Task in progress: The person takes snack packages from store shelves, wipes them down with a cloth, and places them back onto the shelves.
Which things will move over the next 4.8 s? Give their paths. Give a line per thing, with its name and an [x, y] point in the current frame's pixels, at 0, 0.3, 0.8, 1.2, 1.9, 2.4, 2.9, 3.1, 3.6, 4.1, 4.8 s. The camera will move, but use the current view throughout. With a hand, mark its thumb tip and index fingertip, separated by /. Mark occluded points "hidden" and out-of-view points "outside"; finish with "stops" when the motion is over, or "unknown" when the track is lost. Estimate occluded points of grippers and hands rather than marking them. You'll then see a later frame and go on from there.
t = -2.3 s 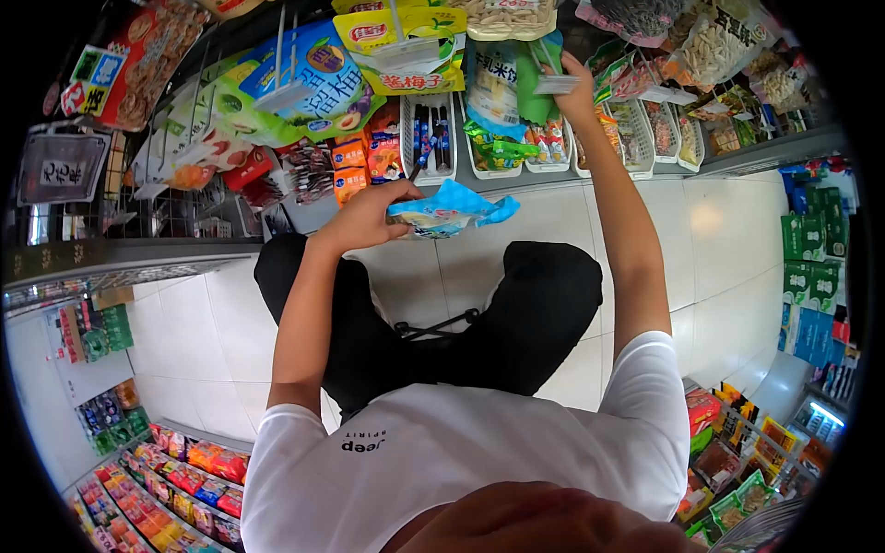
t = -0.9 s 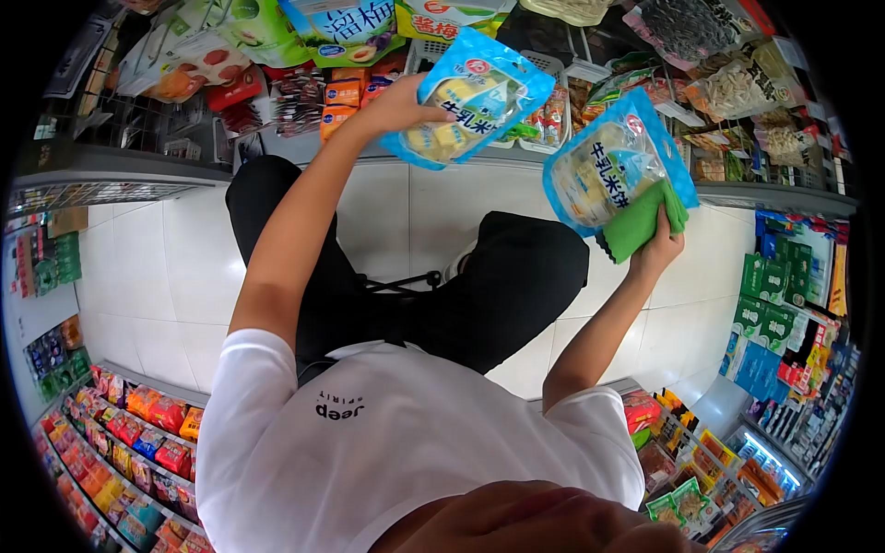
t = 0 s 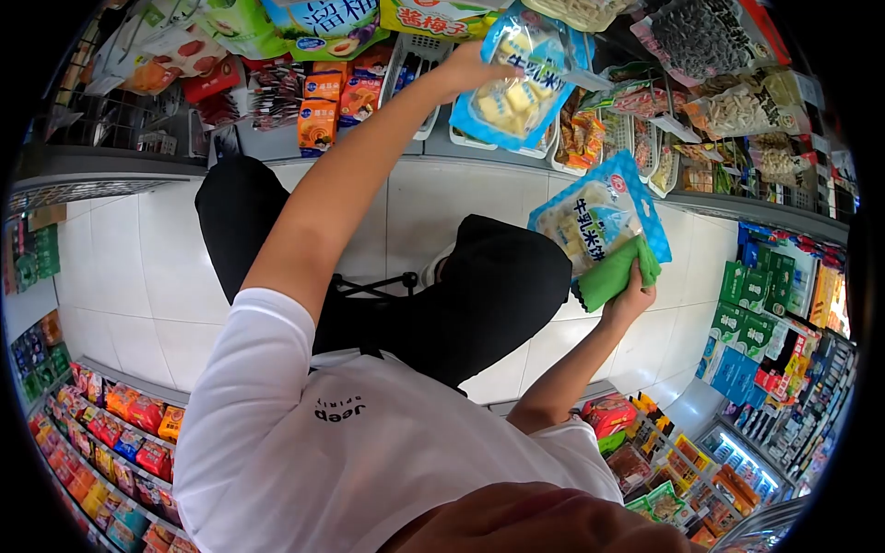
blue milk rice cracker pouch: [523, 76] [522, 47] [511, 29] stops
blue milk rice cracker pouch: [599, 221] [590, 223] [584, 215] [588, 171] [395, 182] [402, 186] [406, 193] [410, 195] [403, 173] stops
green cleaning cloth: [614, 272] [608, 272] [605, 268] [637, 244] [495, 178] [354, 167] [385, 81] [368, 114] [428, 87] [414, 118] [373, 154]
left hand: [518, 81]/[513, 64] [524, 39]/[514, 32] [482, 65]/[458, 71] [404, 145]/[407, 121] [362, 145]/[417, 146] [361, 128]/[417, 123] [368, 135]/[430, 139] [376, 136]/[434, 135] [338, 126]/[410, 122] unknown
right hand: [635, 261]/[637, 252] [624, 260]/[627, 252] [618, 257]/[623, 247] [645, 238]/[659, 217] [499, 134]/[498, 127] [384, 185]/[345, 141] [405, 98]/[374, 54] [394, 123]/[361, 79] [444, 113]/[410, 72] [429, 140]/[393, 96] [391, 157]/[363, 116]

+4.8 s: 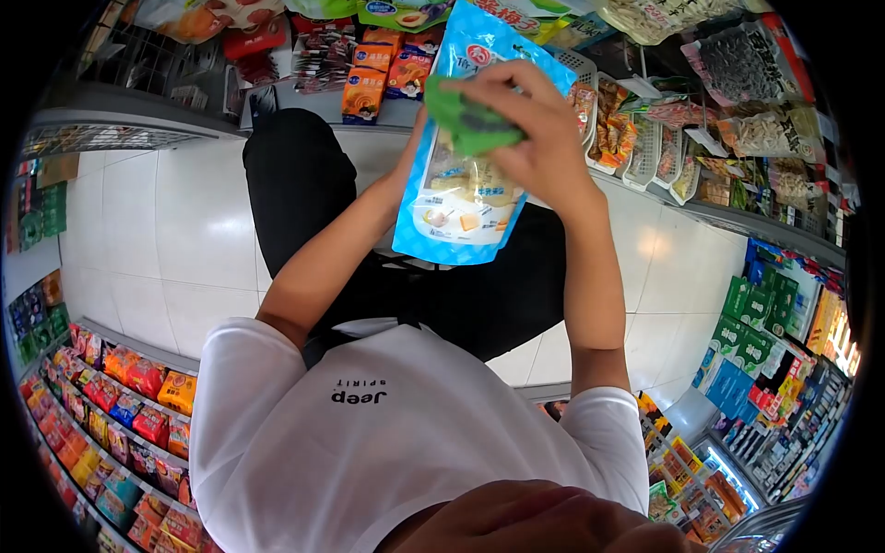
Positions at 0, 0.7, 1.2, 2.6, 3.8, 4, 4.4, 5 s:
blue milk rice cracker pouch: [478, 141] [472, 136] [463, 125] [454, 117] [441, 105] stops
green cleaning cloth: [470, 118] [499, 79] [496, 109] [525, 91] [437, 179] [432, 165] [440, 202] [457, 157]
left hand: [439, 88]/[486, 91] [437, 92]/[490, 100] [435, 86]/[488, 98] [427, 82]/[482, 94] [396, 74]/[462, 74] [398, 76]/[465, 82] [385, 68]/[459, 69] [424, 89]/[470, 90]
right hand: [484, 124]/[470, 81] [503, 96]/[491, 56] [509, 127]/[485, 84] [516, 105]/[514, 64] [451, 193]/[412, 164] [447, 180]/[416, 149] [450, 212]/[416, 186] [467, 165]/[449, 133]

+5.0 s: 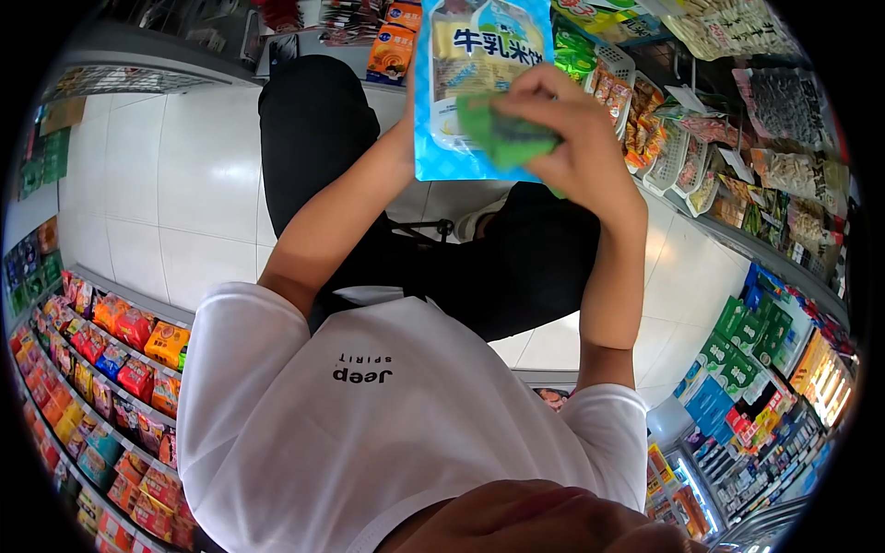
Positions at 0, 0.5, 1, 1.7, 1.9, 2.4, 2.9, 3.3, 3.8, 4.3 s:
blue milk rice cracker pouch: [481, 72] [476, 65] [470, 60] [478, 70] [469, 64] [475, 63] [494, 33] [512, 43] [527, 44] [573, 74]
green cleaning cloth: [503, 133] [512, 194] [559, 110] [573, 107] [562, 124] [553, 120] [522, 119] [529, 114] [546, 116] [652, 154]
left hand: [470, 55]/[518, 64] [465, 61]/[514, 65] [433, 42]/[508, 50] [443, 49]/[514, 65] [447, 51]/[508, 63] [416, 24]/[488, 19] [506, 72]/[453, 5] [520, 89]/[467, 15] [521, 94]/[465, 15] [443, 19]/[462, 3]
right hand: [513, 143]/[499, 105] [507, 192]/[481, 154] [552, 115]/[558, 72] [563, 100]/[581, 67] [552, 114]/[567, 74] [538, 105]/[546, 75] [514, 123]/[513, 77] [523, 104]/[532, 68] [551, 103]/[557, 72] [662, 139]/[670, 111]

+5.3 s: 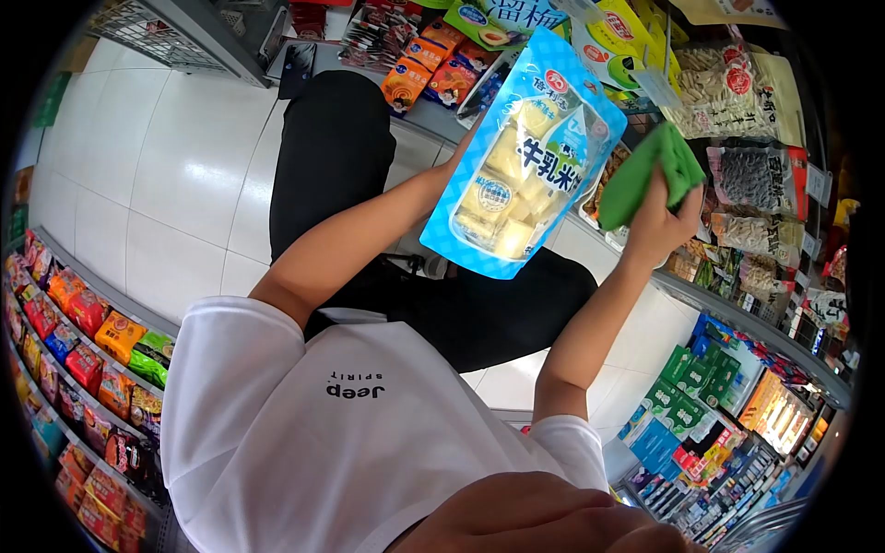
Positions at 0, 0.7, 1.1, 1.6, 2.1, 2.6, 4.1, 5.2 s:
blue milk rice cracker pouch: [526, 155] [518, 163] [521, 171] [517, 172] hidden hidden hidden hidden
green cleaning cloth: [650, 174] [595, 101] [592, 108] [602, 110] [574, 105] [603, 117] [496, 155] [563, 116]
left hand: [489, 102]/[539, 115] [502, 106]/[542, 126] [515, 117]/[548, 141] [506, 120]/[544, 148] unknown
right hand: [658, 160]/[670, 150] [588, 124]/[606, 87] [588, 126]/[610, 90] [598, 126]/[618, 95] [565, 122]/[583, 90] [599, 128]/[616, 97] [499, 170]/[487, 140] [570, 137]/[567, 98]

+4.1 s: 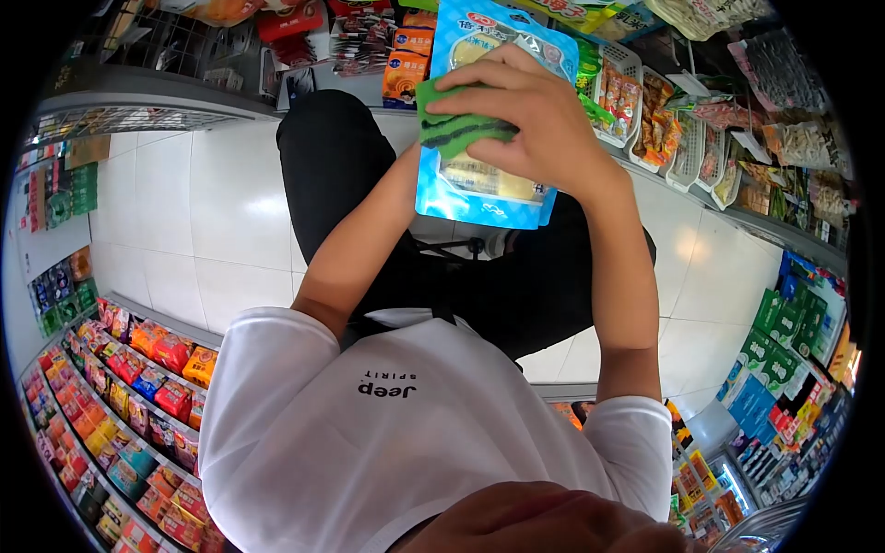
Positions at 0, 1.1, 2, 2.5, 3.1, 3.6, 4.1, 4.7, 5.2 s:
blue milk rice cracker pouch: hidden hidden [475, 84] [471, 84] [460, 89] [459, 89] [466, 79] [489, 107] [496, 114]
green cleaning cloth: [459, 120] [518, 51] [528, 70] [506, 85] [520, 121] [475, 135] [435, 162] [445, 123] [616, 107]
right hand: [471, 135]/[441, 108] [540, 71]/[510, 29] [542, 86]/[514, 42] [525, 109]/[492, 59] [532, 136]/[507, 84] [500, 157]/[462, 113] [461, 182]/[424, 155] [471, 140]/[441, 109] [621, 87]/[618, 63]

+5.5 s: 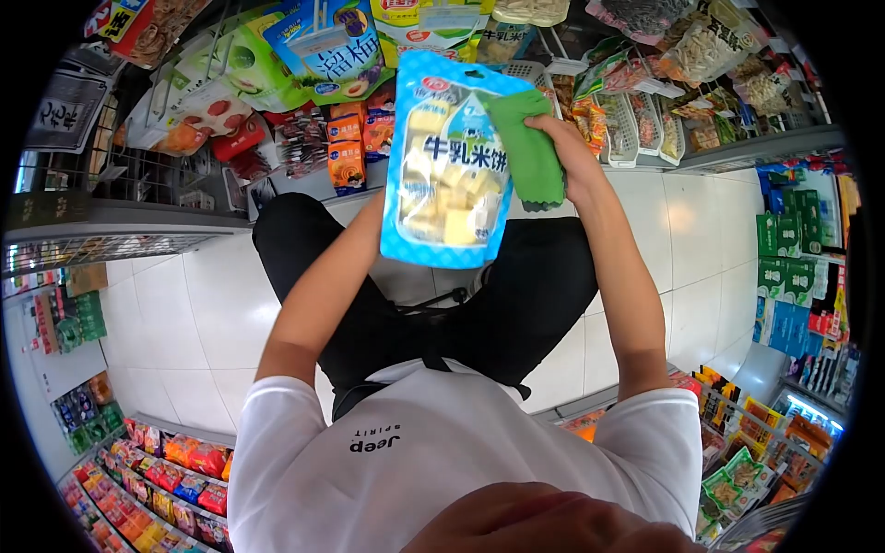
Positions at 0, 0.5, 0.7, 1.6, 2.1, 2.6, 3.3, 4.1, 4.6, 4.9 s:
blue milk rice cracker pouch: [454, 158] [499, 122] [508, 115] [514, 83] [516, 65] [509, 54] stops
green cleaning cloth: [528, 145] [552, 129] [558, 126] [559, 84] [552, 50] [537, 47] [551, 91] [583, 135] [613, 101] [621, 104]
left hand: [422, 115]/[468, 133] [477, 136]/[466, 110] [479, 132]/[467, 105] [487, 148]/[482, 124] [490, 151]/[485, 133] [485, 152]/[483, 136] [484, 156]/[485, 143] [482, 172]/[483, 163] [545, 131]/[545, 124] [540, 138]/[534, 135]
right hand: [529, 120]/[517, 123] [556, 111]/[547, 108] [567, 107]/[559, 101] [570, 62]/[563, 60] [562, 19]/[556, 21] [556, 16]/[555, 14] [561, 75]/[564, 70] [604, 131]/[592, 121] [620, 88]/[617, 79] [635, 86]/[627, 78]

